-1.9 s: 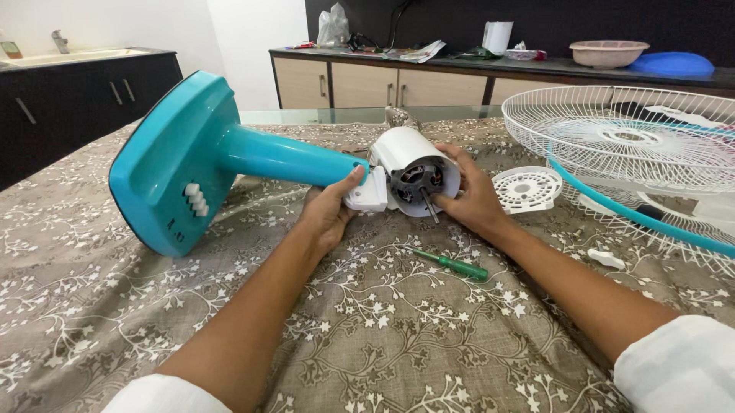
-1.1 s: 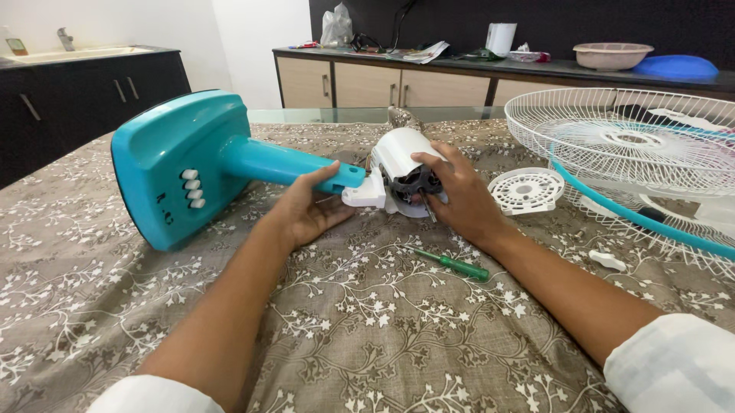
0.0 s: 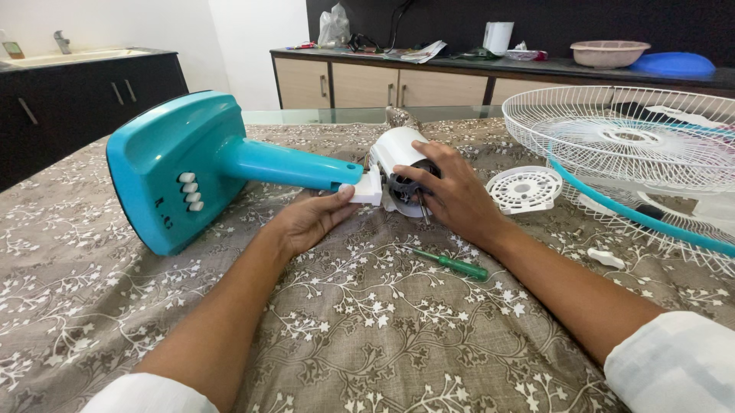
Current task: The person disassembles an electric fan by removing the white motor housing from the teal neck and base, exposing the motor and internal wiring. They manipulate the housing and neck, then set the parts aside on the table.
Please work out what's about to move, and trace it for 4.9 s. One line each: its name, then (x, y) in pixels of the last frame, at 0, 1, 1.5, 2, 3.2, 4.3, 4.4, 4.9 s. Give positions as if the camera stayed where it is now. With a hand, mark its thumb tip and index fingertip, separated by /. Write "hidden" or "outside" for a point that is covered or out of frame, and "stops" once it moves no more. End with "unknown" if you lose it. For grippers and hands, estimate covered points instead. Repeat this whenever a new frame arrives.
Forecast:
teal fan base with neck: (208, 168) (202, 180) (201, 184) (193, 184) (190, 183) (194, 183) stops
white fan motor housing: (407, 170) (409, 168) (409, 168) (413, 171) (414, 172) (414, 167) (414, 167) (424, 164)
left hand: (349, 191)/(354, 182) (357, 189)/(355, 183) (352, 180)/(355, 179) (339, 167)/(337, 174) (339, 166)/(337, 174) (348, 176)/(343, 178) (350, 175)/(344, 176) (358, 180)/(354, 177)
right hand: (423, 189)/(397, 166) (410, 191)/(399, 158) (409, 193)/(399, 158) (461, 162)/(441, 138) (564, 244)/(550, 234) (410, 189)/(405, 200) (413, 186)/(409, 197) (421, 183)/(422, 193)

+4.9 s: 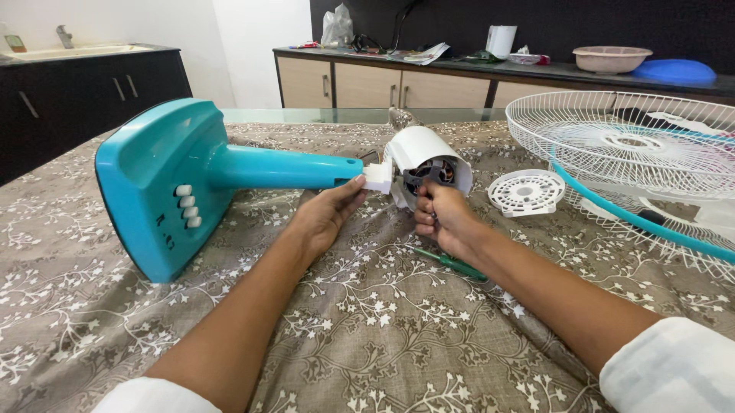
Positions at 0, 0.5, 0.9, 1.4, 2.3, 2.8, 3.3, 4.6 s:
teal fan base with neck: (199, 180) (198, 171) (189, 167) (199, 160) (203, 151) (212, 156) (220, 164) (181, 172)
white fan motor housing: (426, 165) (434, 152) (438, 141) (449, 126) (449, 129) (448, 139) (434, 160) (430, 168)
left hand: (360, 180)/(356, 177) (369, 183)/(362, 170) (353, 156)/(359, 156) (363, 149)/(361, 140) (364, 151)/(357, 148) (353, 151)/(365, 158) (353, 160)/(361, 164) (322, 153)/(324, 157)
right hand: (423, 184)/(423, 194) (430, 173)/(426, 188) (433, 165)/(426, 185) (444, 155)/(436, 177) (443, 158)/(435, 179) (442, 161)/(436, 178) (432, 177)/(430, 191) (430, 183)/(427, 194)

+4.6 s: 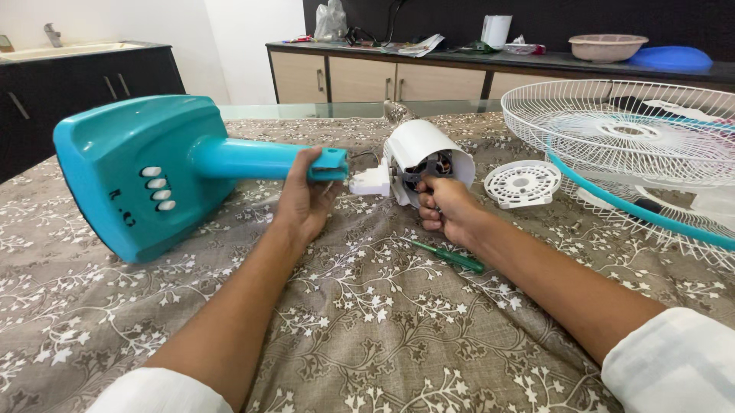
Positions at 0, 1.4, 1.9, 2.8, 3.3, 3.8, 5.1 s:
teal fan base with neck: (172, 170) (200, 128) (125, 171) (132, 171) (130, 170) (135, 170) (144, 148)
white fan motor housing: (426, 162) (416, 161) (417, 162) (416, 162) (413, 163) (410, 165) (434, 181)
left hand: (316, 148)/(319, 153) (305, 144)/(301, 154) (274, 143)/(257, 172) (280, 145)/(255, 173) (281, 146)/(258, 170) (281, 150)/(266, 167) (293, 127)/(302, 137)
right hand: (426, 177)/(424, 188) (419, 180)/(411, 196) (418, 181)/(409, 197) (432, 198)/(428, 184) (426, 186)/(418, 181) (406, 162)/(418, 154) (420, 125)/(437, 133)

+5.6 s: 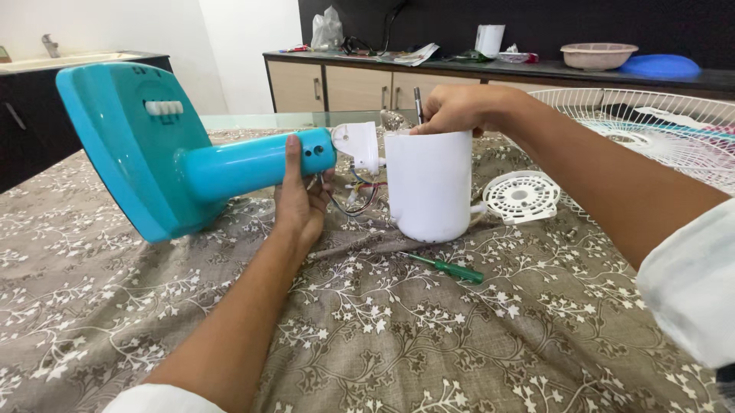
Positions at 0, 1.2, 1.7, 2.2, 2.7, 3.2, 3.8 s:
teal fan base with neck: (169, 158) (178, 129) (186, 123) (184, 119) (180, 140) (179, 148) (174, 156)
left hand: (290, 141)/(304, 153) (293, 134)/(302, 152) (298, 130)/(305, 149) (307, 134)/(311, 152) (295, 128)/(305, 149) stops

